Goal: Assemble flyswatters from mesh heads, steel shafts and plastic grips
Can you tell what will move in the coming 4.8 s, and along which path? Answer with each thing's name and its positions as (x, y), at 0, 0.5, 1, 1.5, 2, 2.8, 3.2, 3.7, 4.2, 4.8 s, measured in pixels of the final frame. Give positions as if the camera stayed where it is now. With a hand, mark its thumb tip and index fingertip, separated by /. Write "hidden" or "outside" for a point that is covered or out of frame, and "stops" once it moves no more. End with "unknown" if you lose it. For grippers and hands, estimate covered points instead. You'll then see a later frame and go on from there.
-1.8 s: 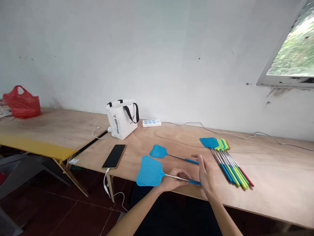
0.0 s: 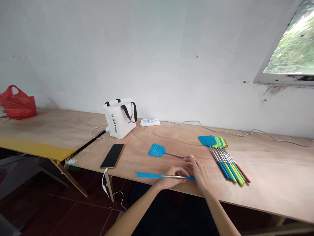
blue flyswatter: (163, 176) (163, 159) (164, 158) (169, 155) (167, 157) (193, 146) (206, 151) stops
blue flyswatter: (170, 154) (170, 154) (170, 154) (173, 152) (173, 153) (196, 145) (209, 150) stops
left hand: (189, 182)/(190, 178) (186, 167)/(183, 166) (179, 158)/(178, 164) (181, 160)/(179, 163) (183, 164)/(181, 165) (183, 166)/(182, 167) (184, 167)/(183, 170) (181, 165)/(181, 168) (176, 166)/(177, 170) (177, 166)/(178, 169)
right hand: (193, 156)/(184, 158) (184, 165)/(179, 164) (186, 168)/(183, 165) (187, 166)/(184, 164) (186, 167)/(180, 163) (206, 160)/(203, 158) (214, 165)/(211, 161) (215, 165)/(210, 158) (215, 165)/(210, 157) (216, 166)/(212, 159)

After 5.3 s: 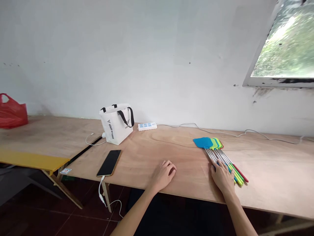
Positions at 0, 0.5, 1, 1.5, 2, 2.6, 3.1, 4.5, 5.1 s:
blue flyswatter: (206, 151) (206, 151) (204, 151) (200, 154) (193, 152) (164, 154) (172, 159) (152, 151) (164, 156)
blue flyswatter: (209, 151) (209, 151) (206, 151) (202, 154) (195, 152) (166, 154) (173, 159) (154, 151) (165, 156)
left hand: (175, 170)/(177, 172) (174, 170)/(176, 173) (174, 170)/(176, 173) (175, 170)/(176, 172) (175, 170)/(177, 172) (171, 156)/(178, 157) (177, 160)/(183, 159) (155, 146)/(159, 153) (166, 153)/(170, 160)
right hand: (214, 167)/(211, 160) (214, 166)/(215, 164) (214, 167)/(215, 165) (210, 165)/(213, 167) (204, 163)/(206, 164) (177, 174)/(178, 170) (175, 171)/(169, 169) (162, 183)/(161, 194) (166, 177)/(166, 187)

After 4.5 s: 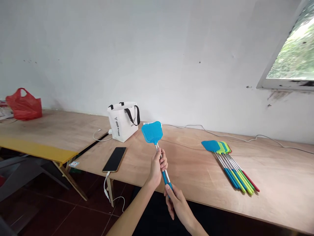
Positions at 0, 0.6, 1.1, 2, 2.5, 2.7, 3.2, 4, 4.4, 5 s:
blue flyswatter: (158, 151) (169, 156) (168, 155) (156, 147) (162, 145) (164, 146) (162, 143) (163, 145) (174, 153) (174, 151)
blue flyswatter: (159, 151) (171, 156) (170, 155) (157, 146) (163, 145) (166, 145) (164, 144) (165, 145) (176, 153) (176, 151)
bunch of blue flyswatters: (219, 159) (219, 159) (219, 159) (219, 159) (221, 159) (216, 159) (216, 159) (195, 149) (178, 153) (178, 151)
left hand: (161, 146)/(164, 153) (172, 153)/(176, 161) (171, 152)/(175, 159) (162, 147)/(165, 152) (167, 152)/(167, 157) (168, 153)/(166, 161) (167, 152)/(164, 161) (170, 153)/(174, 158) (181, 161)/(186, 158) (182, 161)/(187, 163)
right hand: (167, 184)/(165, 195) (171, 179)/(170, 188) (178, 174)/(172, 187) (200, 168)/(197, 161) (226, 173)/(227, 169) (224, 171)/(229, 173) (222, 171)/(229, 174) (201, 165)/(204, 167) (181, 171)/(182, 168) (182, 174)/(184, 169)

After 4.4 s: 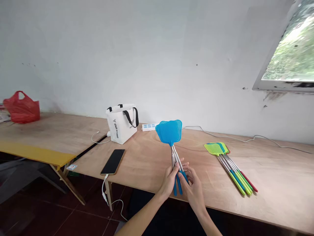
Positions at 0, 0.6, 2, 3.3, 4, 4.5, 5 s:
blue flyswatter: (173, 154) (172, 153) (189, 160) (184, 152) (175, 149) (176, 165) (178, 173)
blue flyswatter: (174, 154) (174, 153) (191, 161) (186, 153) (176, 149) (177, 165) (179, 174)
bunch of blue flyswatters: (176, 155) (176, 153) (192, 160) (188, 153) (177, 150) (177, 165) (179, 173)
left hand: (179, 162)/(184, 160) (180, 162)/(186, 164) (185, 170)/(187, 170) (185, 171)/(183, 164) (169, 164)/(168, 149) (157, 157)/(172, 159) (174, 160)/(179, 175)
right hand: (180, 173)/(180, 170) (181, 176)/(182, 170) (180, 175)/(183, 160) (179, 147)/(176, 152) (170, 146)/(168, 154) (176, 163)/(180, 165) (179, 172)/(180, 173)

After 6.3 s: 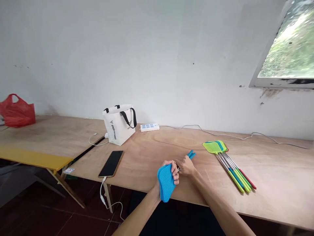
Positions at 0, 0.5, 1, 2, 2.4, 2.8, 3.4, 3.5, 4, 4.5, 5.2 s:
stack of blue mesh heads: (166, 182) (153, 165) (145, 149) (150, 141) (148, 142) (149, 141) (146, 141) stops
bundle of steel shafts with blue grips: (185, 161) (193, 159) (189, 164) (181, 163) (182, 162) (184, 166) (207, 161) (206, 163) (208, 167) (206, 165) (206, 165)
left hand: (173, 162)/(172, 173) (159, 147)/(157, 156) (150, 142)/(147, 145) (152, 135)/(150, 133) (152, 137)/(150, 133) (146, 132)/(145, 129) (209, 172)/(200, 153) (215, 175)/(205, 155) (219, 182)/(209, 162) (207, 169)/(203, 164) (205, 170)/(203, 167)
right hand: (175, 166)/(177, 167) (187, 153)/(191, 164) (176, 163)/(182, 170) (169, 165)/(174, 170) (169, 165)/(175, 171) (170, 168)/(177, 175) (193, 141)/(195, 143) (194, 144)/(196, 143) (215, 156)/(220, 153) (214, 157)/(216, 153) (219, 156)/(222, 154)

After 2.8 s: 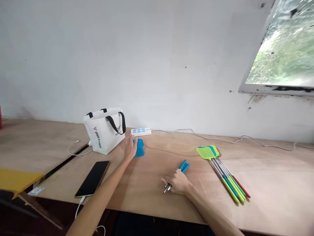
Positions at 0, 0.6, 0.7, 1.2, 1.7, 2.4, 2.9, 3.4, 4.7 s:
bundle of steel shafts with blue grips: (177, 176) (200, 169) (200, 170) (202, 176) (200, 173) (200, 173) (200, 173) (201, 174) (192, 164)
bunch of green and blue flyswatters: (220, 170) (220, 170) (220, 170) (220, 169) (218, 168) (221, 166) (224, 157) (215, 149) (179, 181)
left hand: (137, 139)/(135, 134) (204, 182)/(194, 161) (210, 186)/(198, 162) (213, 193)/(202, 170) (201, 178)/(197, 172) (199, 180)/(197, 175) (201, 181)/(198, 176) (202, 175)/(199, 170) (161, 181)/(173, 163)
right hand: (162, 179)/(170, 186) (186, 147)/(188, 149) (187, 150)/(189, 149) (208, 162)/(213, 158) (207, 162)/(209, 158) (212, 161)/(215, 159) (223, 155)/(222, 154) (206, 146)/(211, 151) (183, 175)/(183, 179)

